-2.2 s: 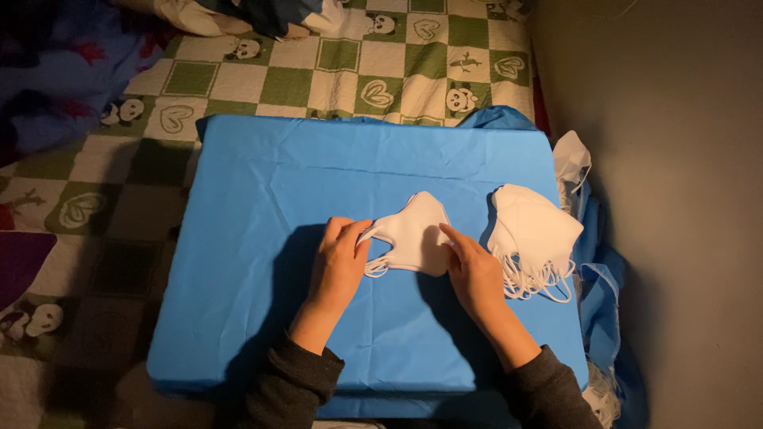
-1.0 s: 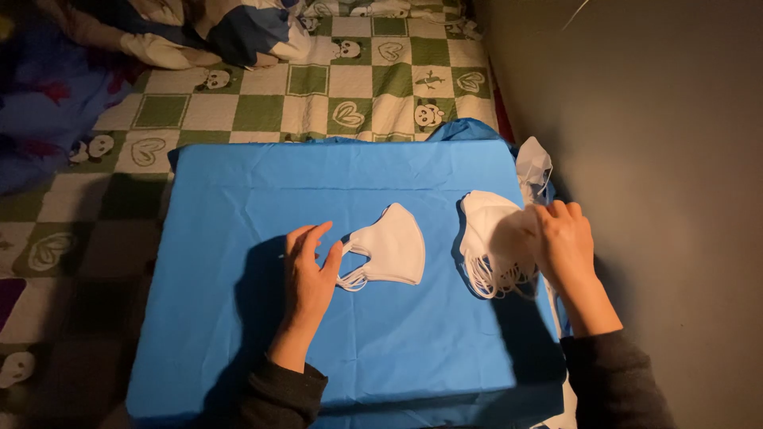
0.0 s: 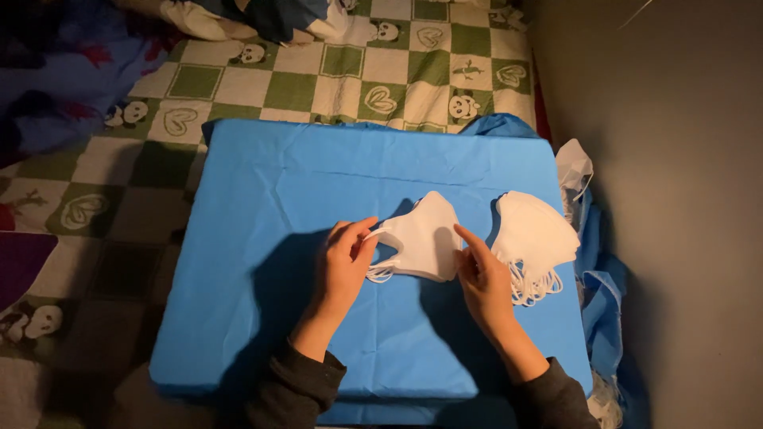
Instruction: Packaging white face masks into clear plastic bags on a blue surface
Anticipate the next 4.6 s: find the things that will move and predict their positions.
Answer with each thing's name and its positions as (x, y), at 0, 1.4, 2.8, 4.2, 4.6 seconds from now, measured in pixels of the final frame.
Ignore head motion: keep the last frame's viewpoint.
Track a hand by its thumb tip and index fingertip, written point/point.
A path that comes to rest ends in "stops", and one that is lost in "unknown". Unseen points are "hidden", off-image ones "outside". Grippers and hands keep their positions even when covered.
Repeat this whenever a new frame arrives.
white face mask: (535, 232) (528, 236) (519, 254) (429, 235) (424, 236)
left hand: (377, 239)/(377, 220) (371, 241)/(363, 218) (410, 268)/(405, 231) (377, 236)/(376, 214) (375, 242)/(380, 226)
right hand: (459, 258)/(458, 225) (543, 243)/(561, 221) (553, 255)/(556, 232) (465, 254)/(473, 219) (456, 256)/(457, 222)

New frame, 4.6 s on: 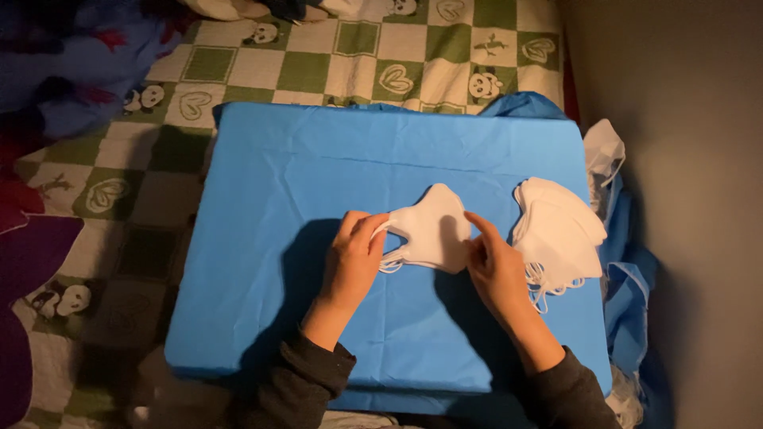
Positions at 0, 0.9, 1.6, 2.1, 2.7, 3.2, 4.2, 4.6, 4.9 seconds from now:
white face mask: (560, 234) (554, 240) (549, 252) (450, 236) (429, 229) (434, 230) (436, 237) (436, 237) hidden
white face mask: hidden hidden (560, 219) (560, 219) (560, 219) (560, 219) (556, 231) (533, 245) (455, 234)
left hand: (383, 235)/(387, 219) (384, 237)/(376, 213) (403, 246)/(396, 213) (388, 233)/(388, 211) (384, 233)/(387, 215) (386, 243)/(385, 218) (351, 216)/(363, 208) (400, 253)/(389, 206) (407, 253)/(395, 208)
right hand: (467, 249)/(468, 214) (566, 249)/(578, 222) (586, 270)/(589, 262) (490, 256)/(493, 254) (465, 250)/(473, 221) (461, 253)/(458, 236) (569, 235)/(589, 213) (576, 257)/(576, 247) (499, 261)/(502, 228)

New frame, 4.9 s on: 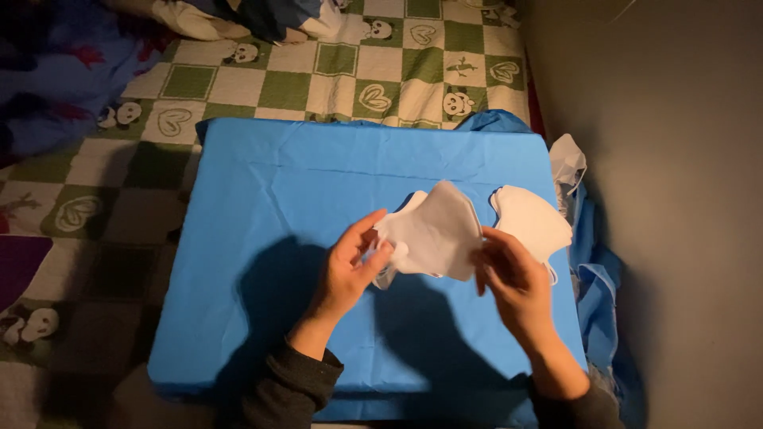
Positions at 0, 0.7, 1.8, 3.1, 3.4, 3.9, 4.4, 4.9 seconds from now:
white face mask: (436, 234) (418, 233) (420, 238) (420, 238) (420, 238) hidden hidden hidden
white face mask: (532, 222) (532, 222) (532, 222) (539, 227) (531, 251) (442, 230) (425, 232) (425, 233)
left hand: (391, 254)/(379, 211) (369, 240)/(371, 220) (374, 238)/(360, 218) (377, 238)/(367, 216) (412, 282)/(402, 221) (380, 237)/(379, 229) (370, 236)/(371, 223) (367, 247)/(367, 225)
right hand: (479, 259)/(480, 227) (453, 253)/(451, 221) (537, 238)/(556, 212) (558, 228)/(563, 227) (521, 259)/(517, 260) (472, 239)/(474, 219) (449, 247)/(452, 220) (443, 247)/(439, 233)

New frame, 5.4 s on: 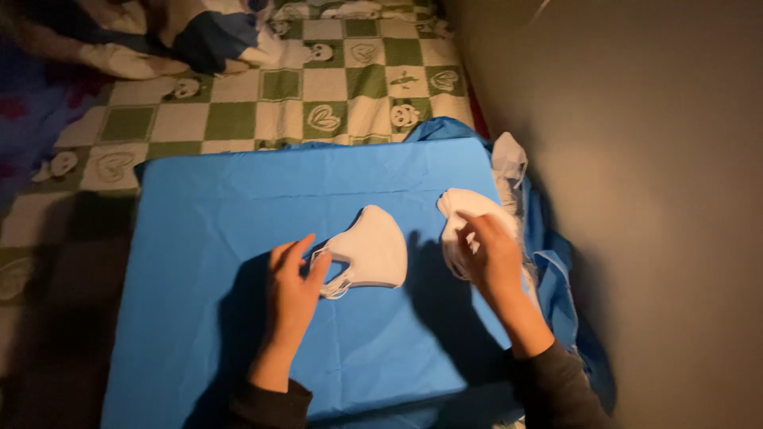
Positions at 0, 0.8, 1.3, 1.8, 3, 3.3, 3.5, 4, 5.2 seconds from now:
white face mask: (473, 216) (474, 226) (475, 231) (392, 276) (368, 249) stops
left hand: (329, 260)/(314, 239) (316, 253)/(310, 243) (327, 261)/(319, 238) (362, 290)/(363, 283) (331, 261)/(326, 242) (332, 268)/(328, 244) (330, 269)/(327, 245) (313, 253)/(313, 241) (321, 254)/(319, 239)
right hand: (455, 237)/(454, 215) (481, 236)/(492, 204) (490, 228)/(486, 218) (423, 270)/(411, 266) (407, 257)/(401, 236) (402, 257)/(396, 245) (403, 259)/(396, 248) (491, 232)/(502, 204) (504, 223)/(505, 220)

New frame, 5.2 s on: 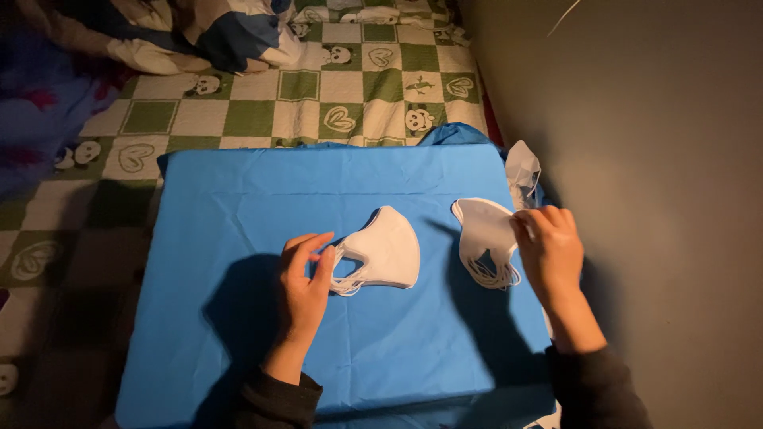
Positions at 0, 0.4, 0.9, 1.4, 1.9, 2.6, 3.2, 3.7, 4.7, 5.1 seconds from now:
white face mask: (488, 230) (412, 263) (381, 244) (383, 245) (380, 246) (386, 249) (386, 249) (386, 249) hidden hidden
white face mask: hidden (485, 224) (485, 224) (485, 224) (485, 224) (485, 224) (487, 227) (489, 231) (385, 243) (382, 242)
left hand: (335, 249)/(333, 235) (383, 293)/(367, 234) (342, 253)/(339, 233) (342, 262)/(339, 241) (341, 263)/(338, 241) (335, 248)/(328, 232) (337, 250)/(329, 236) (347, 257)/(337, 232) (340, 251)/(338, 236) (342, 250)/(339, 236)
right hand: (514, 226)/(515, 223) (459, 264)/(458, 250) (417, 255)/(419, 225) (413, 258)/(404, 245) (414, 259)/(406, 245) (499, 233)/(510, 207) (498, 231)/(506, 211) (515, 227)/(512, 233) (420, 254)/(422, 219) (415, 250)/(414, 225)

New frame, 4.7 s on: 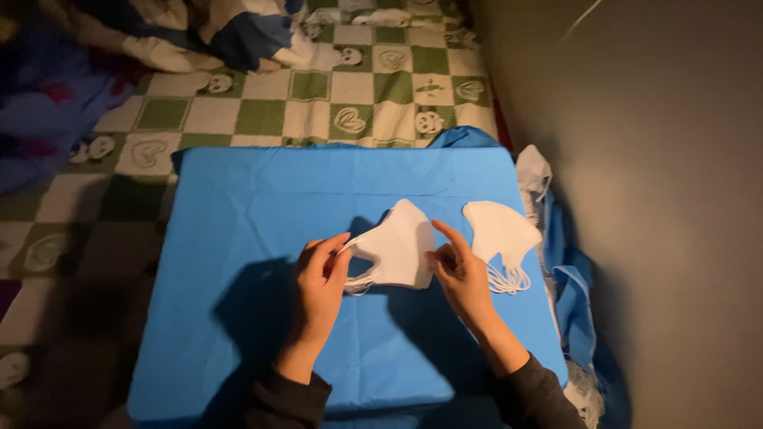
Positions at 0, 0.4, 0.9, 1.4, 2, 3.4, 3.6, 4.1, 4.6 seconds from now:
left hand: (351, 251)/(349, 236) (352, 250)/(350, 235) (349, 256)/(348, 239) (351, 259)/(349, 234) (359, 260)/(362, 244) (349, 261)/(344, 239) stops
right hand: (430, 257)/(433, 221) (425, 253)/(425, 227) (421, 256)/(416, 239) (423, 256)/(417, 240) (383, 237)/(388, 234) unknown

